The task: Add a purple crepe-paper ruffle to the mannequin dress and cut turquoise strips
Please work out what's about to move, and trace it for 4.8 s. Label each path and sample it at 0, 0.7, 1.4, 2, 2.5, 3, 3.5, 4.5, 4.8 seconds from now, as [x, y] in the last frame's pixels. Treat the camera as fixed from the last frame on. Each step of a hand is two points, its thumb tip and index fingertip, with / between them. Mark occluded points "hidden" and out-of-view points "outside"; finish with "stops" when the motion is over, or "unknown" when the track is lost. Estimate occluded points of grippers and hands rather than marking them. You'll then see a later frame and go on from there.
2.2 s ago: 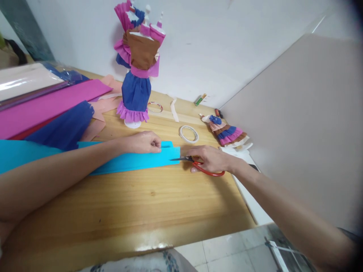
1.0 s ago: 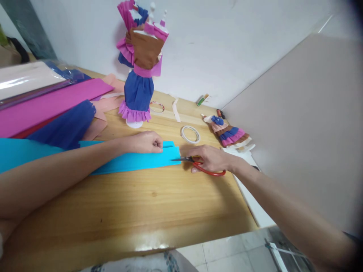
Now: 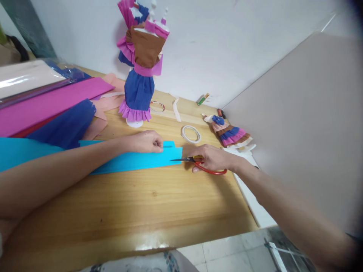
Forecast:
red-handled scissors: [197, 162] [196, 161] [192, 162] [191, 161] [190, 162] [188, 161] [188, 161] [183, 161] [183, 161]
right hand: [191, 172]/[193, 165] [190, 171]/[190, 166] [186, 171]/[181, 164] [186, 170]/[185, 167] [186, 169]/[182, 166] [183, 168]/[181, 166] [183, 169]/[181, 164] [178, 169]/[181, 166] [178, 170]/[179, 166]

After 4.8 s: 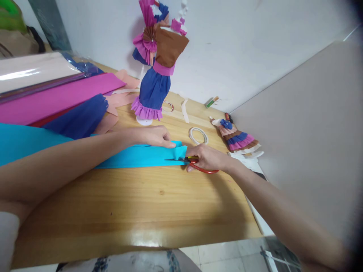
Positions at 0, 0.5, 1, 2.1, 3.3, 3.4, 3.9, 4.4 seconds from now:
red-handled scissors: [191, 162] [190, 164] [187, 164] [182, 164] [178, 163] [176, 162] [174, 163] [178, 163]
turquoise crepe-paper sheet: [121, 159] [120, 158] [119, 158] [117, 156] [114, 156] [113, 156] [114, 157] [105, 155]
left hand: [171, 149]/[162, 150] [163, 150]/[166, 151] [162, 150]/[166, 151] [155, 152]/[156, 150] [154, 151]/[156, 149] [154, 151]/[156, 149] [155, 151]/[155, 150] [147, 153]/[148, 151]
right hand: [185, 170]/[187, 166] [184, 170]/[183, 167] [180, 171]/[179, 167] [176, 169]/[173, 167] [171, 170]/[168, 166] [170, 170]/[167, 167] [172, 164]/[170, 168] [172, 169]/[170, 167]

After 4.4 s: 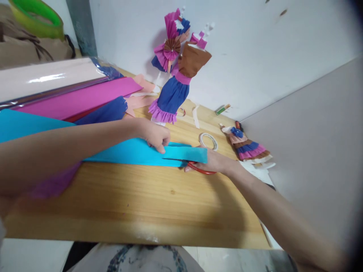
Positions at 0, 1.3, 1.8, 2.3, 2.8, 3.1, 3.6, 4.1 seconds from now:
red-handled scissors: [190, 165] [184, 163] [183, 163] [183, 162] [180, 163] [178, 164] [178, 163] [174, 162]
left hand: [162, 153]/[162, 151] [153, 149]/[151, 151] [153, 149]/[151, 151] [153, 149]/[150, 150] [154, 148]/[152, 151] [153, 148]/[152, 151] [150, 150]/[150, 151] [150, 149]/[144, 147]
right hand: [184, 170]/[182, 168] [176, 171]/[173, 165] [175, 170]/[168, 163] [177, 169]/[176, 167] [173, 170]/[172, 167] [172, 169]/[169, 168] [173, 168]/[172, 169] [167, 169]/[164, 164]

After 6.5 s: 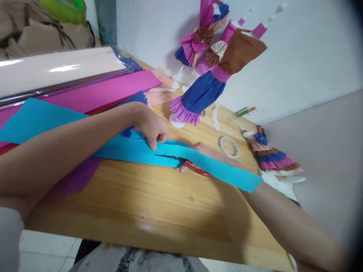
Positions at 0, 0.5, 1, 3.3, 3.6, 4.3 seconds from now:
turquoise crepe-paper sheet: [125, 147] [124, 148] [123, 148] [157, 165] [156, 165] hidden
left hand: [153, 147]/[152, 139] [152, 146]/[153, 139] [154, 147]/[152, 142] [167, 155]/[163, 154] [167, 156]/[163, 154] unknown
right hand: [180, 163]/[182, 168] [173, 169]/[177, 168] [175, 167]/[175, 168] unknown

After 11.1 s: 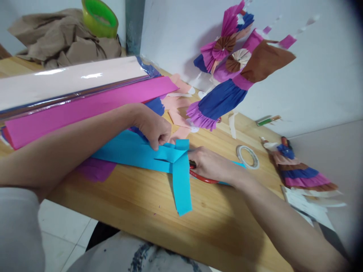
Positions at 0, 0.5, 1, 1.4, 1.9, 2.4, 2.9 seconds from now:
red-handled scissors: [191, 168] [187, 167] [186, 167] [181, 167] [188, 171] [213, 179] [210, 180]
turquoise crepe-paper sheet: [147, 156] [143, 156] [142, 154] [141, 153] [158, 158] [180, 166] [179, 165]
left hand: [154, 146]/[150, 143] [155, 147]/[152, 144] [155, 149]/[152, 141] [156, 148]/[152, 144] [159, 148]/[158, 149] [184, 156]/[184, 156] [171, 158]/[172, 157]
right hand: [186, 166]/[188, 172] [183, 164]/[189, 169] [182, 163]/[188, 170] [179, 163]/[184, 168] [181, 173]/[181, 174] [204, 186]/[204, 184] [203, 186]/[203, 185]

